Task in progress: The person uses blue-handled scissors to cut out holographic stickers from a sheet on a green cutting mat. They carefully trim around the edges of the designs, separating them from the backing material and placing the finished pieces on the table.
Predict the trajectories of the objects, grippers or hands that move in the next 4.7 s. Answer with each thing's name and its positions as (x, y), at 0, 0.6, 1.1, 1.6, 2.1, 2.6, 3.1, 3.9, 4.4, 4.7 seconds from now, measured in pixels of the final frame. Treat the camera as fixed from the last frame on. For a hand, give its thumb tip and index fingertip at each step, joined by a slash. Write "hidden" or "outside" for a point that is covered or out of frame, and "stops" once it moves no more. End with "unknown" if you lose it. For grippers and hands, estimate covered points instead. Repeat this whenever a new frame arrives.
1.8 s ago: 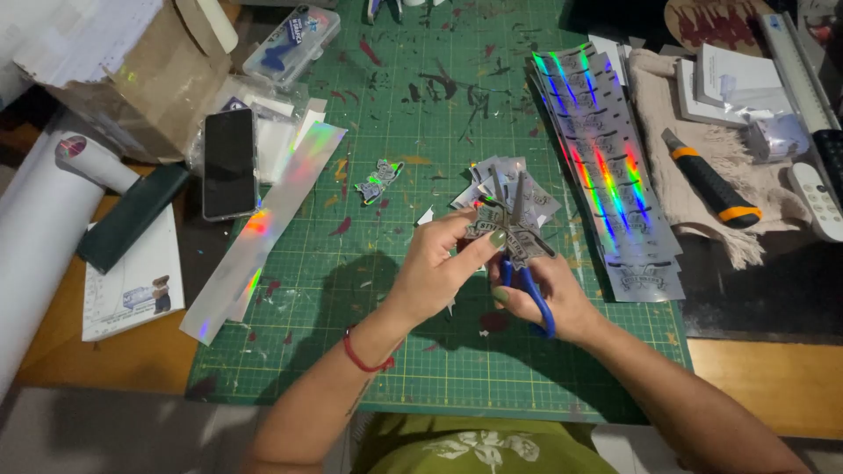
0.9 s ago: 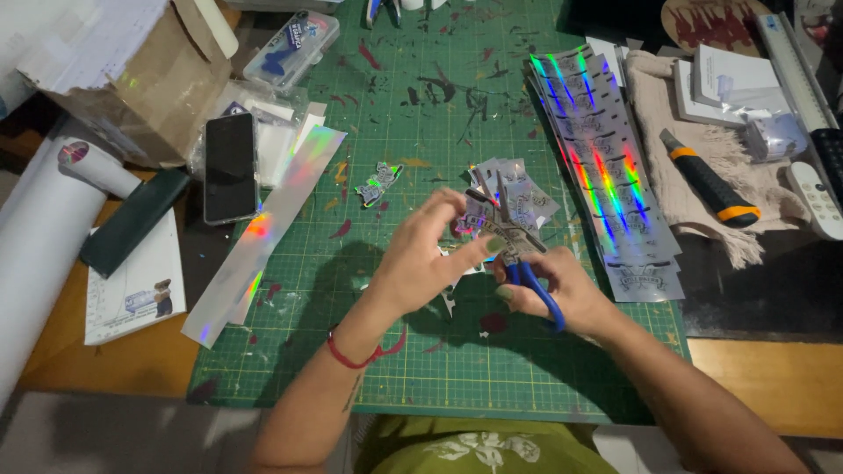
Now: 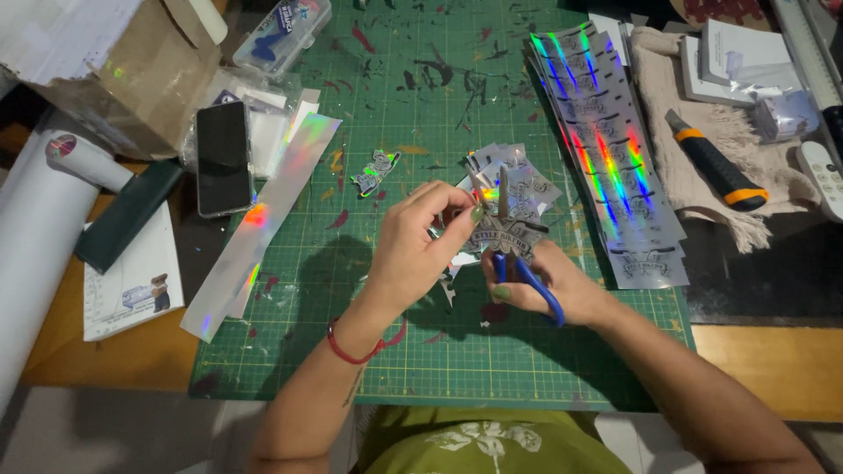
left hand: (475, 211)/(475, 217) (485, 223)/(490, 221) (488, 229)/(492, 233) (483, 224)/(490, 229) (472, 216)/(486, 203) (472, 210)/(488, 200) (463, 207)/(484, 199) (477, 209)/(484, 227) stops
right hand: (491, 290)/(493, 297) (485, 284)/(488, 290) (484, 283)/(494, 282) (488, 280)/(492, 275) (488, 277)/(492, 275) (492, 277)/(492, 275) (490, 276)/(493, 275) (488, 273)/(493, 275) stops

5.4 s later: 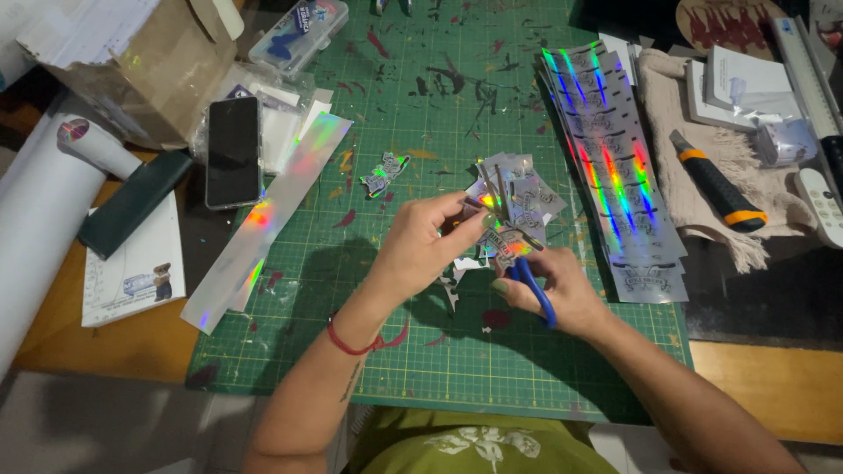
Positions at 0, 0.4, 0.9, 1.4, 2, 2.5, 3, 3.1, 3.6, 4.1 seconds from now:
blue-handled scissors: (518, 259) (517, 261) (515, 262) (514, 262) (514, 261) (528, 244) (545, 240) (562, 233) (591, 211) (575, 212)
trimmed holographic sticker: (503, 236) (501, 237) (497, 239) (496, 238) (493, 236) (364, 183) (382, 175) stops
jagged sticker offcuts: (454, 278) (454, 278) (454, 278) (454, 278) (454, 278) (454, 278) (454, 278) (454, 278) (465, 267) (512, 307)
left hand: (484, 218)/(488, 235) (485, 219)/(483, 233) (482, 220)/(480, 233) (483, 220)/(478, 236) (483, 220)/(478, 232) (361, 174)/(361, 174) (372, 171)/(383, 164) (370, 171)/(381, 165) (462, 291)/(452, 233) (502, 309)/(480, 290)
right hand: (496, 285)/(503, 292) (493, 286)/(503, 289) (494, 287)/(501, 284) (492, 288)/(502, 285) (495, 286)/(501, 282) (504, 275)/(505, 261) (521, 272)/(519, 264) (531, 258)/(528, 255) (554, 228)/(551, 222) (534, 234)/(535, 222)

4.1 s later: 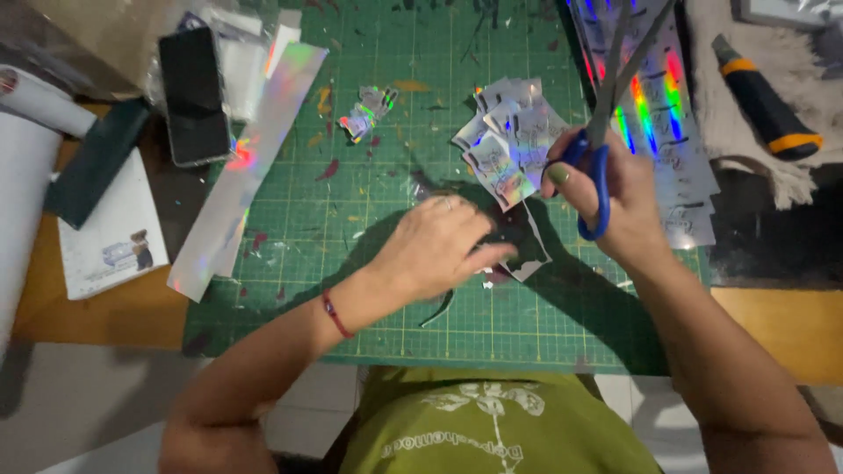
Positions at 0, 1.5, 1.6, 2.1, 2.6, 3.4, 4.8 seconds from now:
blue-handled scissors: (594, 142) (570, 166) (583, 162) (547, 166) (531, 178) (511, 202) (505, 212)
rectangular holographic sticker piece: (499, 171) (453, 97) (454, 108) (462, 114) (469, 128) (457, 134) (465, 127)
jagged sticker offcuts: (515, 267) (469, 260) stops
left hand: (507, 257)/(484, 235) (448, 118)/(458, 142) (447, 130)/(455, 157) (452, 131)/(455, 164) (459, 142)/(453, 177) (461, 144)/(456, 176) (479, 158)/(451, 196)
right hand: (545, 171)/(546, 156) (529, 208)/(543, 201) (528, 211)/(528, 169) (519, 202)/(526, 198) (499, 231)/(508, 198) (492, 256)/(499, 229) (488, 271)/(490, 241)

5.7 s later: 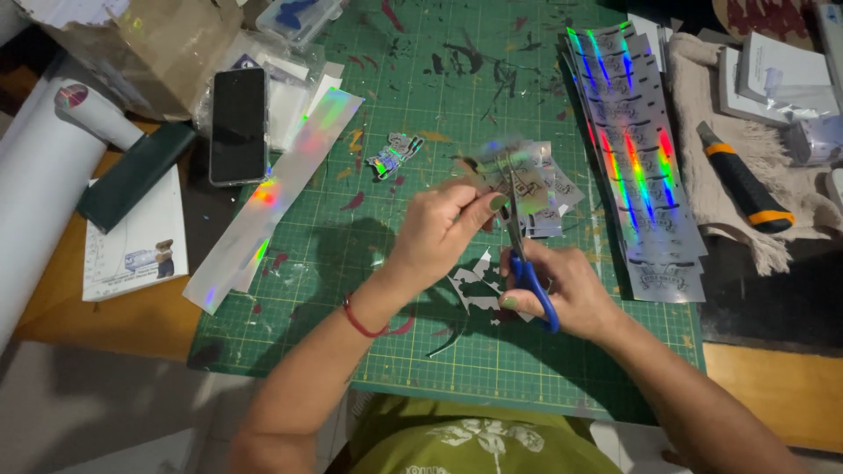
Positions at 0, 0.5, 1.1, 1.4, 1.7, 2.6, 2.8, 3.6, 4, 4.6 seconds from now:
blue-handled scissors: (519, 255) (520, 255) (521, 255) (522, 254) (534, 254) (536, 252) (536, 251) (537, 249) (529, 250) (528, 248)
rectangular holographic sticker piece: (514, 178) (518, 173) (522, 181) (524, 180) (495, 207) (495, 207) (492, 207) (493, 212) (481, 203) (473, 200)
left hand: (497, 200)/(485, 224) (495, 205)/(479, 229) (499, 210)/(484, 230) (501, 213)/(485, 235) (523, 228)/(520, 234) (508, 224)/(511, 246) (502, 229)/(510, 235) (517, 226)/(515, 250) (505, 230)/(494, 253) (494, 234)/(487, 249)
right hand: (501, 300)/(507, 281) (501, 303)/(506, 281) (503, 309)/(506, 282) (502, 308)/(507, 281) (513, 310)/(507, 277) (529, 317)/(511, 285) (525, 317)/(511, 282) (520, 312)/(509, 274) stops

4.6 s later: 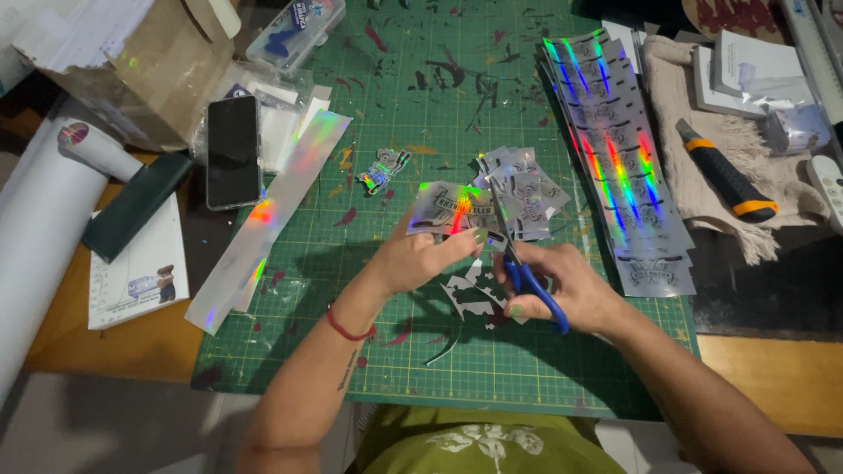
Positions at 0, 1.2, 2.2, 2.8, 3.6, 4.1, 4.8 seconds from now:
blue-handled scissors: (511, 253) (512, 255) (516, 256) (517, 257) (524, 253) (523, 254) (530, 250)
rectangular holographic sticker piece: (454, 209) (464, 219) (473, 228) (466, 223) (475, 233) (476, 226) (483, 222)
left hand: (477, 241)/(472, 256) (484, 226)/(469, 254) (492, 235)/(489, 251) (484, 238)/(475, 253) (509, 237)/(507, 265) (499, 235)/(491, 267) (441, 232)/(485, 183)
right hand: (504, 313)/(504, 292) (501, 317)/(499, 289) (503, 325)/(493, 287) (509, 318)/(502, 290) (502, 312)/(499, 287) (503, 313)/(502, 286) (521, 306)/(513, 283)

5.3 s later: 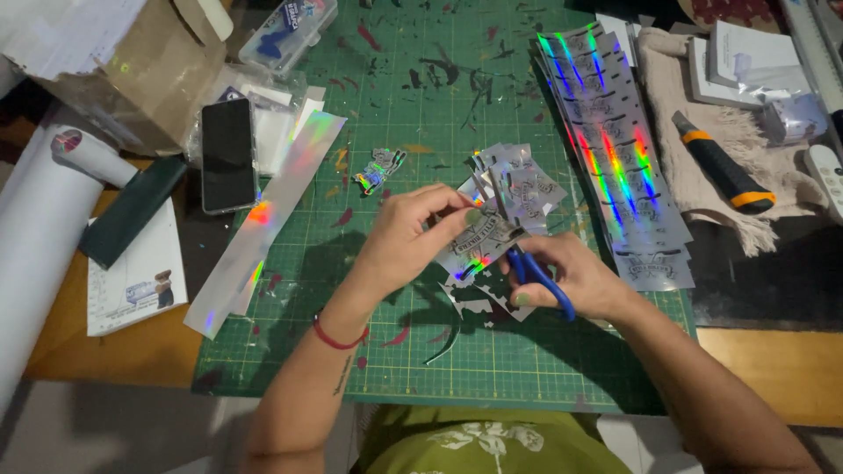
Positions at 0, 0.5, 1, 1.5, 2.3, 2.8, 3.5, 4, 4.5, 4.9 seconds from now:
blue-handled scissors: (516, 250) (518, 258) (522, 261) (513, 253) (545, 223) (510, 241) (505, 247) (506, 249) (510, 245) (517, 246)
rectangular holographic sticker piece: (477, 244) (486, 254) (498, 254) (481, 251) (511, 206) (458, 203) (453, 212) (450, 212) (459, 212) (481, 227)
left hand: (470, 214)/(472, 222) (481, 218)/(482, 229) (486, 220)/(494, 226) (475, 216)/(479, 224) (527, 278)/(519, 202) (475, 200)/(467, 227) (469, 205)/(448, 233) (462, 209)/(446, 229) (479, 211)/(456, 241) (488, 214)/(482, 254)
right hand: (507, 301)/(512, 289) (500, 313)/(511, 310) (502, 304)/(498, 283) (494, 307)/(498, 289) (519, 266)/(515, 247) (493, 286)/(497, 269) (491, 293)/(496, 276) (493, 294)/(499, 281) (502, 296)/(499, 283) (502, 301)/(496, 279)

